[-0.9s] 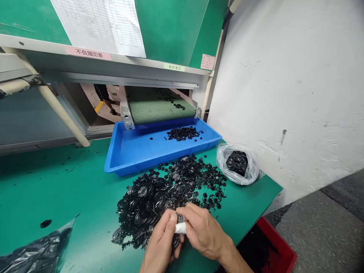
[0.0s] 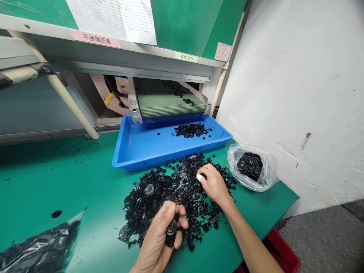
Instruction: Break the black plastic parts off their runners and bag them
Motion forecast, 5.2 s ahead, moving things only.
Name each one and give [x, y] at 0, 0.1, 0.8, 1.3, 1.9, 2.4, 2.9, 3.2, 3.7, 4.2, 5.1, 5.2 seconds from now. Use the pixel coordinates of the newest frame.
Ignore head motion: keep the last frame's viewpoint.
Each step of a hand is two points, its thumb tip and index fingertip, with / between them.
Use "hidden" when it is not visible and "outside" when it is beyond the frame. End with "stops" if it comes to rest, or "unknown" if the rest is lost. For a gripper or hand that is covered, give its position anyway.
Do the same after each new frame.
handful of black plastic discs: [171, 236] [171, 237] [181, 237] [181, 232] [173, 233] [181, 236] [180, 230] [180, 226] [170, 226] [171, 233] stops
round black plastic disc: hidden hidden [191, 220] [186, 215] [175, 227] hidden hidden hidden hidden hidden hidden hidden
round black plastic disc: hidden hidden hidden hidden hidden [190, 215] [189, 222] [186, 210] [176, 211] hidden hidden hidden
left hand: [178, 205]/[179, 212] [180, 206]/[182, 207] [188, 212]/[191, 216] [184, 207]/[188, 212] [180, 205]/[178, 208] [189, 210]/[190, 215] [187, 222]/[192, 219] [182, 209]/[183, 209] [170, 199]/[174, 204] [178, 205]/[177, 200] [173, 203]/[180, 210] [177, 203]/[182, 208]
right hand: [203, 175]/[197, 176] [203, 176]/[198, 177] [197, 224]/[192, 223] [194, 210]/[185, 210] [205, 177]/[200, 179] [203, 217]/[192, 213] [193, 214]/[188, 224] [197, 205]/[189, 206] [203, 169]/[194, 168] [205, 173]/[198, 173] [208, 176]/[198, 175] [207, 177]/[198, 173]

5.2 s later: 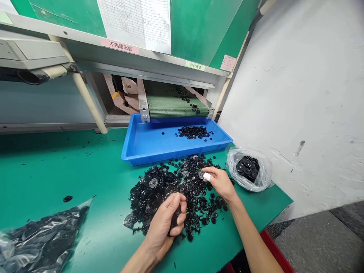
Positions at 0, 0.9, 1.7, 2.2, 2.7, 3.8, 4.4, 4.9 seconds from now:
round black plastic disc: [201, 175] [192, 209] [182, 198] [183, 200] hidden hidden hidden hidden
round black plastic disc: hidden hidden hidden [200, 180] [189, 203] [179, 199] [181, 203] hidden
round black plastic disc: hidden hidden hidden hidden hidden hidden [188, 181] [188, 194]
left hand: [181, 194]/[185, 200] [189, 202]/[189, 211] [179, 191]/[184, 192] [181, 193]/[185, 192] [186, 197]/[185, 200] [177, 193]/[179, 191] [177, 193]/[182, 195] [185, 196]/[185, 200]
right hand: [208, 175]/[200, 171] [195, 211]/[185, 206] [208, 174]/[199, 173] [203, 178]/[197, 174] [189, 205]/[180, 197] [183, 180]/[173, 179] [192, 179]/[188, 178] [194, 192]/[190, 189]

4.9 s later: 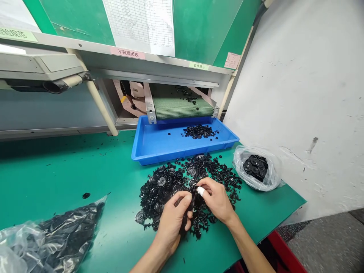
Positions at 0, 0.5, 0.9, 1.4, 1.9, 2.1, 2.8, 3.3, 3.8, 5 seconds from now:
handful of black plastic discs: [184, 222] hidden hidden hidden [185, 211] [184, 209] [205, 193] [259, 162] hidden hidden
round black plastic disc: [195, 192] [194, 190] [197, 197] [200, 202] [187, 203] hidden hidden hidden hidden hidden
left hand: [192, 194]/[192, 198] [193, 192]/[189, 188] [196, 201]/[196, 203] [203, 208]/[200, 211] [190, 192]/[188, 200] [190, 191]/[188, 200] [214, 177]/[212, 180] [270, 153]/[265, 152] [247, 151]/[251, 150] [193, 204]/[194, 212]
right hand: [201, 190]/[196, 187] [203, 191]/[197, 189] [203, 198]/[195, 194] [204, 196]/[199, 204] [212, 182]/[201, 181] [211, 160]/[203, 157] [199, 160]/[200, 156] [199, 159]/[198, 158] [204, 153]/[203, 149] [195, 197]/[188, 202]

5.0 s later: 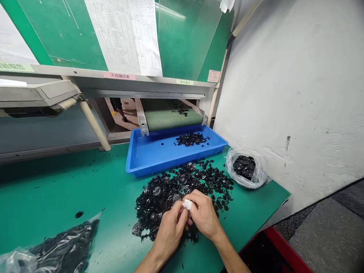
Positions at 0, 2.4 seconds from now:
round black plastic disc: [185, 208] [186, 199]
left hand: [188, 208]/[190, 215] [195, 202]/[187, 205]

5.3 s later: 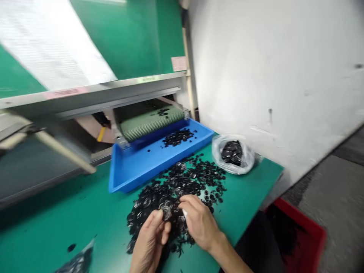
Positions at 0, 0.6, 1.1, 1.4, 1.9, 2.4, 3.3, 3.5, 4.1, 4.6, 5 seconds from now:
handful of black plastic discs: hidden [154, 229] [162, 236] [165, 240] [167, 244] hidden hidden [176, 219] [169, 227] hidden hidden
round black plastic disc: hidden hidden hidden [188, 181] [188, 178] [183, 190] [181, 222] [177, 214] hidden hidden hidden
left hand: [164, 212]/[162, 220] [156, 215]/[161, 213] [166, 216]/[172, 220] [169, 216]/[176, 220] [173, 218]/[179, 220] [172, 208]/[176, 207] [179, 213]/[179, 231] [175, 206]/[179, 221] [172, 206]/[175, 214] [176, 207]/[181, 219] [177, 209]/[181, 221]
right hand: [188, 210]/[176, 209] [193, 180]/[182, 181] [193, 172]/[186, 169] [191, 179]/[185, 178] [193, 177]/[185, 179] [186, 188]/[181, 187] [185, 219]/[180, 221] [191, 195]/[181, 197] [199, 167]/[194, 170] [185, 222]/[180, 227] [187, 222]/[178, 219]

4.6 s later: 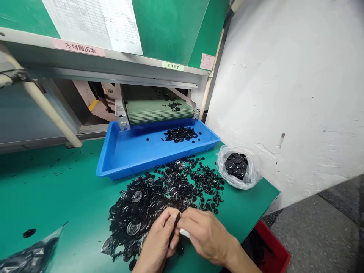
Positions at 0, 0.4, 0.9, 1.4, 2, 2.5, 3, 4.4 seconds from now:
handful of black plastic discs: hidden hidden hidden [166, 226] [160, 234] hidden hidden [158, 233]
round black plastic disc: [177, 221] [179, 221] [180, 223] [170, 210] [162, 225] hidden hidden hidden
round black plastic disc: hidden hidden hidden hidden hidden [173, 216] [176, 219] [159, 227]
left hand: [178, 210]/[179, 224] [180, 212]/[179, 226] [180, 218]/[173, 241] [169, 205]/[168, 227] [165, 206]/[170, 220] [170, 207]/[170, 221] [175, 216]/[169, 234] [162, 206]/[170, 209]
right hand: [185, 228]/[177, 232] [186, 228]/[177, 223] [187, 226]/[179, 226] [186, 201]/[176, 200] [189, 165]/[185, 167] [179, 211]/[176, 216] [186, 222]/[175, 222] [186, 175]/[179, 175]

